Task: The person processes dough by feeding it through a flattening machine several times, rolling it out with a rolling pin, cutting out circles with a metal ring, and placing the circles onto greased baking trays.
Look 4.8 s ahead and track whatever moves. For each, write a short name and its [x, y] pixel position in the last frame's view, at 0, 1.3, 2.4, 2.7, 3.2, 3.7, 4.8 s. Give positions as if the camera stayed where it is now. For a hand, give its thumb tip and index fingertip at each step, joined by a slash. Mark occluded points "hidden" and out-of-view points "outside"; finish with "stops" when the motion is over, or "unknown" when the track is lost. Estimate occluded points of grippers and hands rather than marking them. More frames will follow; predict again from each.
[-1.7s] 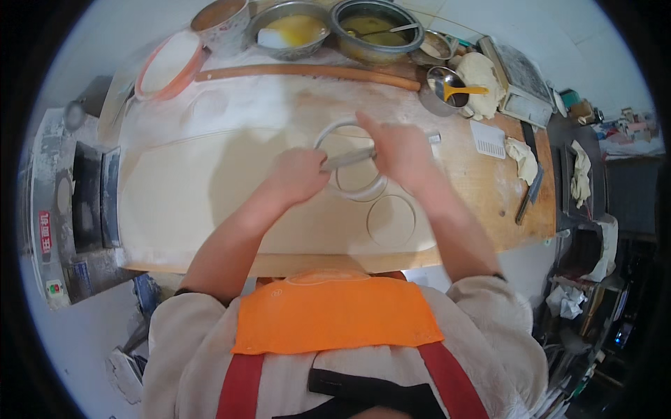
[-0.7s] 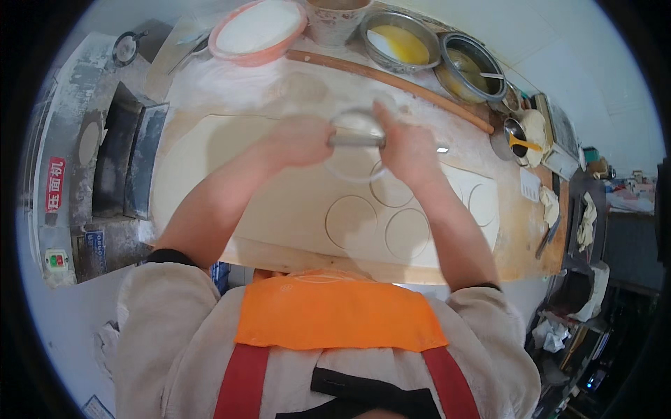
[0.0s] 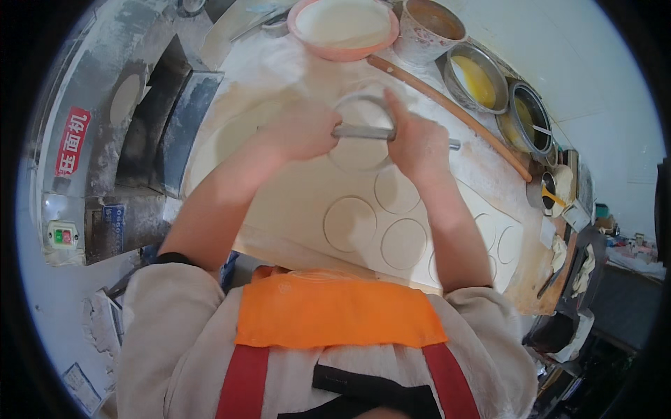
metal ring cutter with bar handle: [363, 132] [259, 157] [392, 94] stops
large rolled dough sheet: [335, 189] [335, 189] [512, 267] [502, 267] [504, 269] [517, 330] [517, 330]
left hand: [326, 169]/[320, 167] [231, 174]/[229, 167] [354, 216]/[347, 200] [376, 231]/[378, 202] [423, 263]/[424, 248] [435, 258]/[429, 267] [490, 271]/[480, 270]
right hand: [391, 150]/[377, 116] [274, 139]/[256, 119] [588, 331]/[589, 318] [485, 254]/[499, 240] [468, 260]/[475, 257] [435, 290]/[438, 279] [492, 318]/[494, 304]

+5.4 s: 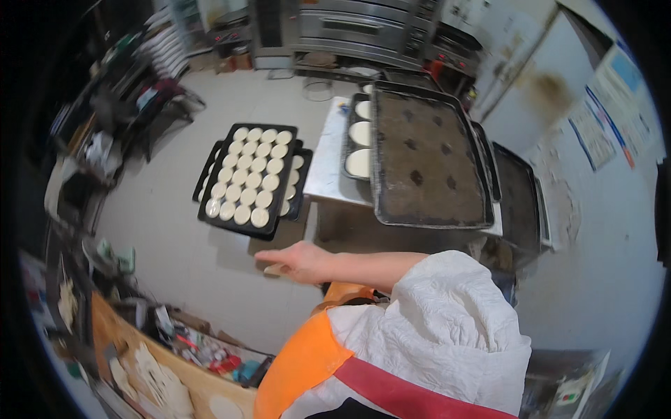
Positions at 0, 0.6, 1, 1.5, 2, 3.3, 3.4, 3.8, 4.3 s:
round dough disc: [277, 269] [384, 118] [386, 107] [384, 101] stops
round dough disc: [222, 348] [243, 257] [370, 145] [393, 116] [420, 103] stops
round dough disc: hidden hidden hidden hidden hidden [301, 337] [330, 285] [439, 132] [443, 111]
round dough disc: hidden hidden hidden hidden hidden outside [219, 392] [233, 357] [394, 157]
left hand: [188, 404]/[189, 398] [224, 271]/[224, 261] [340, 151]/[335, 149] [363, 124]/[353, 121] [278, 310]/[264, 311] [218, 408]/[212, 414] [213, 411]/[208, 417] [223, 360]/[219, 352] [374, 139]/[369, 140]
right hand: [285, 268]/[261, 254] [402, 111]/[407, 99] [396, 107]/[406, 99] [392, 121]/[389, 111] [402, 115]/[409, 105] [310, 326]/[300, 323] [328, 288]/[319, 283] [443, 132]/[448, 123] [399, 155]/[384, 137]

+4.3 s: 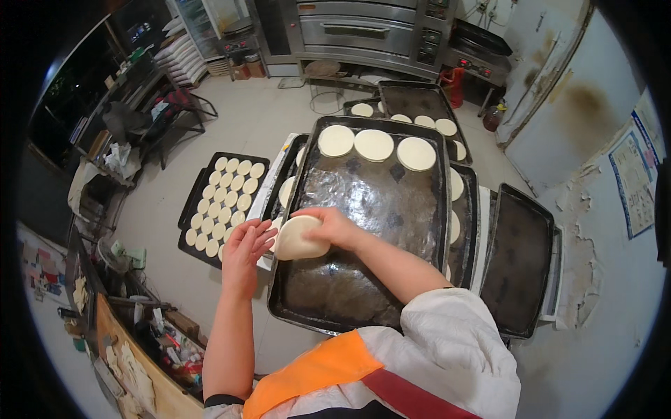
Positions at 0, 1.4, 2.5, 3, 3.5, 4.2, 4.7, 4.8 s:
round dough disc: [300, 238] [322, 177] stops
round dough disc: hidden [239, 406] [367, 185] stops
round dough disc: hidden outside [368, 226] [409, 198] stops
round dough disc: hidden hidden hidden hidden outside [308, 262] [311, 225] [311, 225]
round dough disc: hidden hidden hidden hidden outside outside [324, 267] [340, 251]
left hand: [250, 231]/[256, 225] outside [257, 321]/[248, 296] outside outside outside [253, 326]/[253, 311] [251, 329]/[252, 317]
right hand: [310, 232]/[300, 204] [241, 405]/[241, 399] [372, 220]/[374, 202] [375, 206]/[388, 192] outside [319, 261]/[321, 241] [329, 261]/[320, 241] [349, 243]/[345, 224]

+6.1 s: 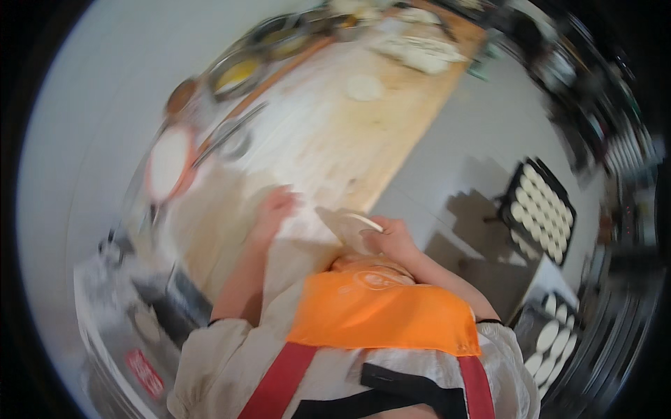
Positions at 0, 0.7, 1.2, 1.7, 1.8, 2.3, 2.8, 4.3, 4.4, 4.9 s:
round dough disc: [359, 228] [504, 389] [511, 388] stops
round dough disc: hidden [409, 187] [532, 323] stops
round dough disc: hidden hidden hidden hidden hidden [207, 259] [345, 170] [517, 357] stops
greased black baking tray: [540, 351] [540, 351] [540, 351] [540, 351] [540, 351] [540, 351] [540, 351] [540, 351] [540, 351] [528, 362]
left hand: [286, 207]/[284, 193] [398, 175]/[395, 162] [563, 305]/[559, 297] unknown
right hand: [364, 238]/[362, 225] [500, 396]/[506, 399] [513, 354]/[520, 348] [506, 296]/[510, 286] [494, 277]/[498, 265] [430, 215]/[424, 202] [381, 184]/[378, 171] outside outside outside

